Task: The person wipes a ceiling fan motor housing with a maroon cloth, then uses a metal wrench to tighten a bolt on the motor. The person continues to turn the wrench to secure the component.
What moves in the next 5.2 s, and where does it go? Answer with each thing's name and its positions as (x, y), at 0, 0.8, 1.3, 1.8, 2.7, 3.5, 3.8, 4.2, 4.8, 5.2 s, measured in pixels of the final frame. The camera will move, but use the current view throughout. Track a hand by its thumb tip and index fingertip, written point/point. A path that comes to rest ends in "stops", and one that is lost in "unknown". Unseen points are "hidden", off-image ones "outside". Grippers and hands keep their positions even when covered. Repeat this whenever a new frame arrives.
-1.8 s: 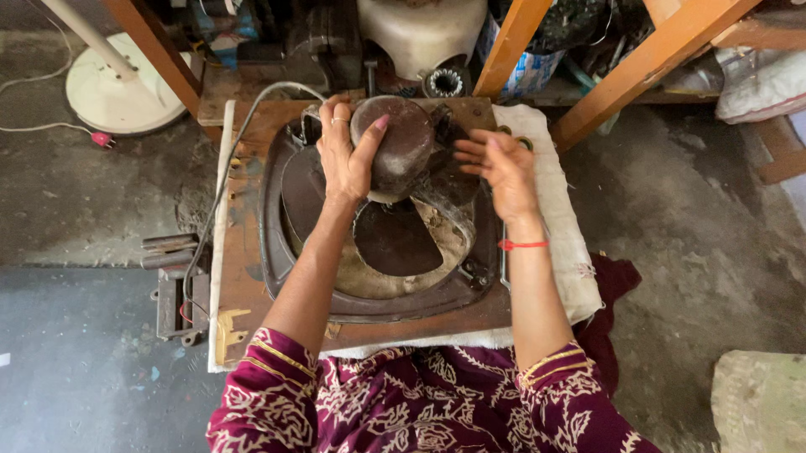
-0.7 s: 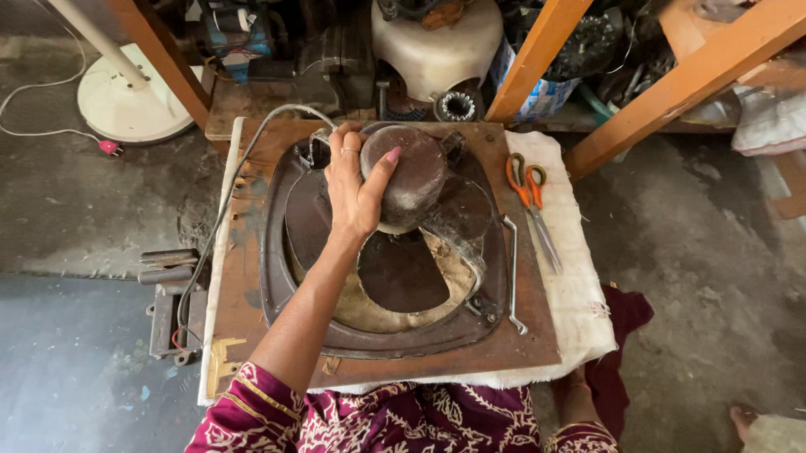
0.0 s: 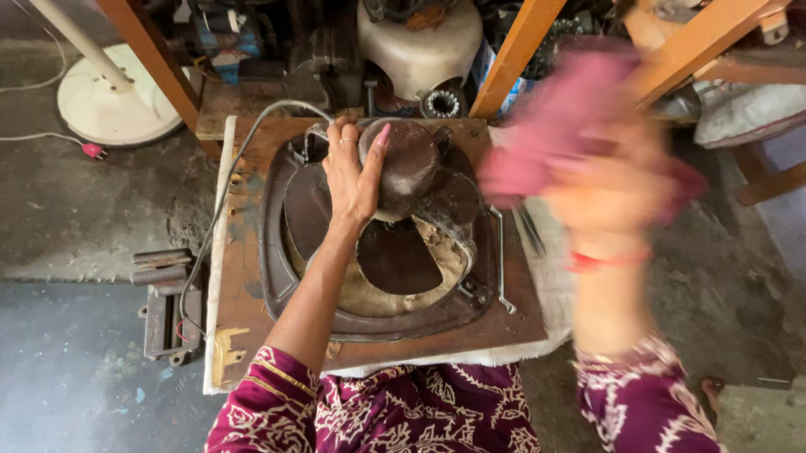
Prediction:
maroon cloth: (567, 126) (490, 192) (450, 184) (488, 189) (480, 222) (443, 194) (458, 215) (531, 205) (451, 215) (505, 235)
left hand: (383, 136)/(366, 134) (342, 145)/(357, 122) (355, 139)/(370, 137) (355, 139)/(370, 136) (294, 146)/(325, 110) (285, 143)/(327, 121) (297, 137)/(334, 119) (308, 132)/(340, 116) (376, 140)/(363, 124) (380, 144)/(366, 134)
right hand: (572, 156)/(579, 102) (367, 154)/(367, 126) (376, 113)/(386, 130) (410, 150)/(409, 120) (351, 176)/(352, 128) (375, 243)/(362, 214) (424, 258)/(406, 235) (562, 112)/(538, 109) (404, 119)/(385, 118) (452, 171)/(455, 162)

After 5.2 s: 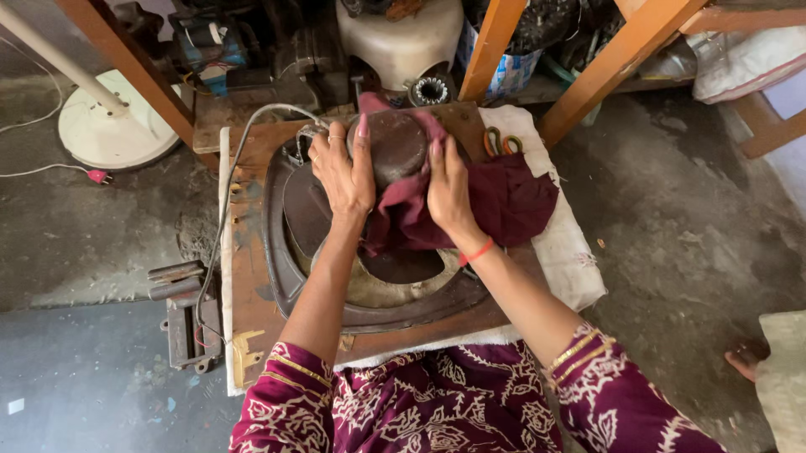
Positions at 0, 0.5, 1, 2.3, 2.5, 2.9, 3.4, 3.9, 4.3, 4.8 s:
maroon cloth: (489, 201) (489, 188) (477, 189) (504, 193) (507, 197) (501, 195) (492, 201) (505, 178) (498, 201) (489, 222)
right hand: (437, 149)/(440, 140) (462, 223)/(446, 203) (469, 176)/(473, 154) (413, 192)/(431, 171) (427, 190)/(433, 178) (430, 199)/(442, 187) (484, 212)/(482, 199) (511, 147)/(523, 143) (417, 195)/(432, 173) (491, 212)/(493, 202)

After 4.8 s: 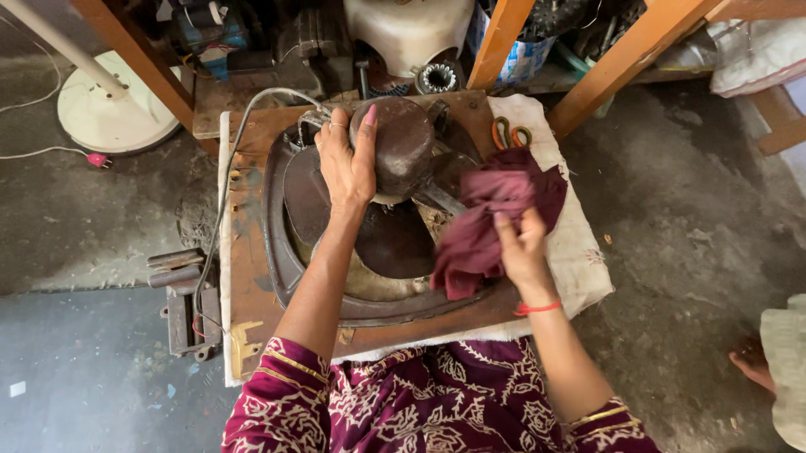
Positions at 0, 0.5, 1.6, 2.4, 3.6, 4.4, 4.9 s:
maroon cloth: (494, 220) (514, 179) (500, 182) (501, 179) (301, 260) (349, 278) (352, 283)
brown metal fan with motor: (384, 208) (384, 208) (379, 207) (372, 206) (398, 219) (383, 217) (385, 218)
left hand: (372, 117)/(356, 119) (376, 131)/(343, 112) (428, 269)/(363, 208) (429, 261)/(366, 214) (217, 228)/(186, 198) (370, 202)/(341, 207) (357, 241)/(354, 212)
right hand: (496, 210)/(499, 200) (447, 160)/(434, 144) (454, 208)/(438, 197) (436, 163)/(431, 145) (387, 119)/(392, 124) (355, 128)/(374, 108) (356, 128)/(371, 110)

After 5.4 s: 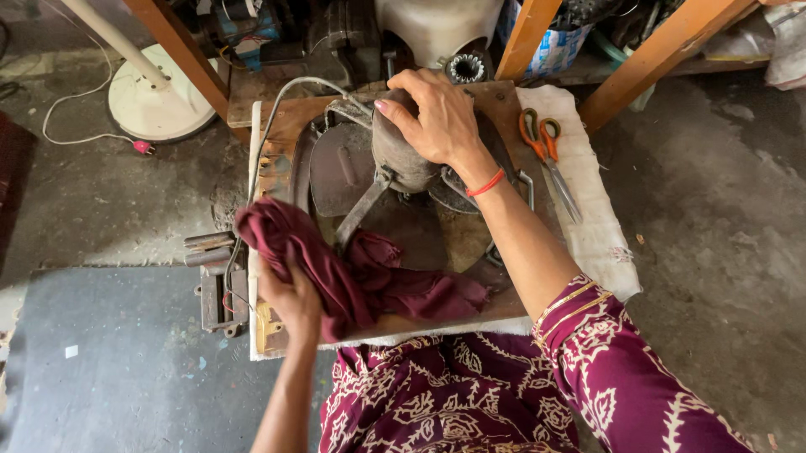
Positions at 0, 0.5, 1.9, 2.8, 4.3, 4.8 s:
maroon cloth: (346, 277) (356, 242) (349, 229) (335, 228) (527, 202) (510, 191)
left hand: (292, 249)/(279, 236) (362, 171)/(366, 151) (341, 131)/(368, 91) (296, 131)/(311, 86) (414, 192)/(356, 129) (411, 206)/(368, 142)
right hand: (381, 104)/(395, 89) (384, 104)/(397, 87) (383, 103)/(398, 88) (384, 102)/(396, 88) (467, 113)/(455, 68) (502, 152)/(496, 120)

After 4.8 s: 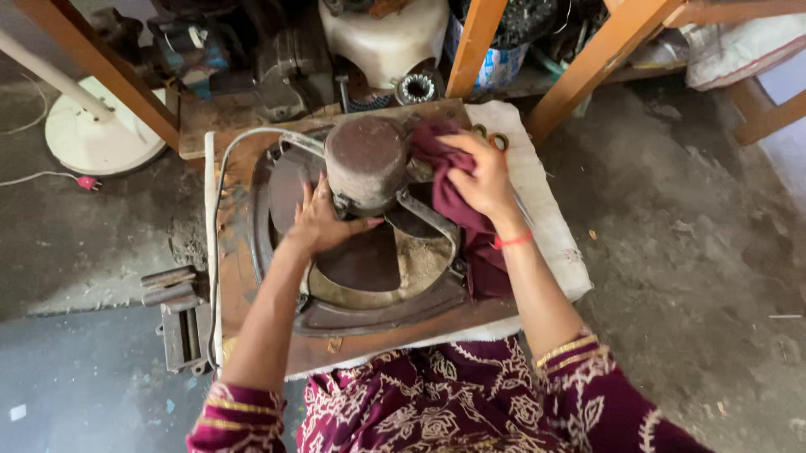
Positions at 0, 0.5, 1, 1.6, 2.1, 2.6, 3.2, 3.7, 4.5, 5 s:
maroon cloth: (463, 208) (483, 197) (468, 212) (458, 226) (467, 170) (472, 138) (472, 164) stops
metal ring wrench: (486, 210) (486, 210) (486, 210) (486, 210) (486, 210) (486, 210) (481, 232) (497, 252) (406, 246) (383, 253)
left hand: (375, 228)/(327, 169) (372, 238)/(312, 171) (356, 228)/(319, 180) (356, 228)/(328, 176) (357, 234)/(325, 189) (355, 231)/(326, 186) (361, 223)/(323, 185) (362, 223)/(328, 187) (370, 226)/(330, 174) (360, 227)/(331, 175)
right hand: (455, 170)/(446, 141) (494, 158)/(487, 137) (494, 151)/(485, 137) (480, 208)/(458, 200) unknown

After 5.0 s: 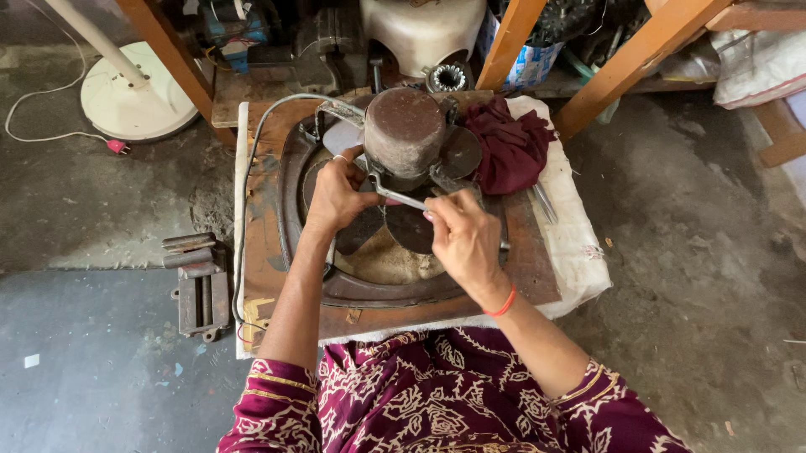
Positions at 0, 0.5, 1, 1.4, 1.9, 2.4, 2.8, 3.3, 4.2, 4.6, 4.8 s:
metal ring wrench: (435, 211) (428, 226) (425, 235) (458, 147) (478, 152) (460, 213) (440, 215) (436, 222) (426, 229) stops
left hand: (390, 204)/(365, 151) (384, 215)/(366, 180) (384, 199)/(364, 179) (390, 198)/(373, 169) (403, 208)/(438, 206) (393, 232)/(380, 210) (388, 216)/(358, 184) (387, 218)/(361, 177) (363, 176)/(363, 184) stops
right hand: (431, 209)/(430, 203) (427, 223)/(431, 229) (413, 233)/(417, 226) (452, 157)/(446, 156) (474, 147)/(472, 139) (433, 203)/(426, 198) (419, 207)/(406, 193) (408, 217)/(403, 203) (405, 228)/(394, 206) (398, 228)/(391, 200) (399, 225)/(390, 198)

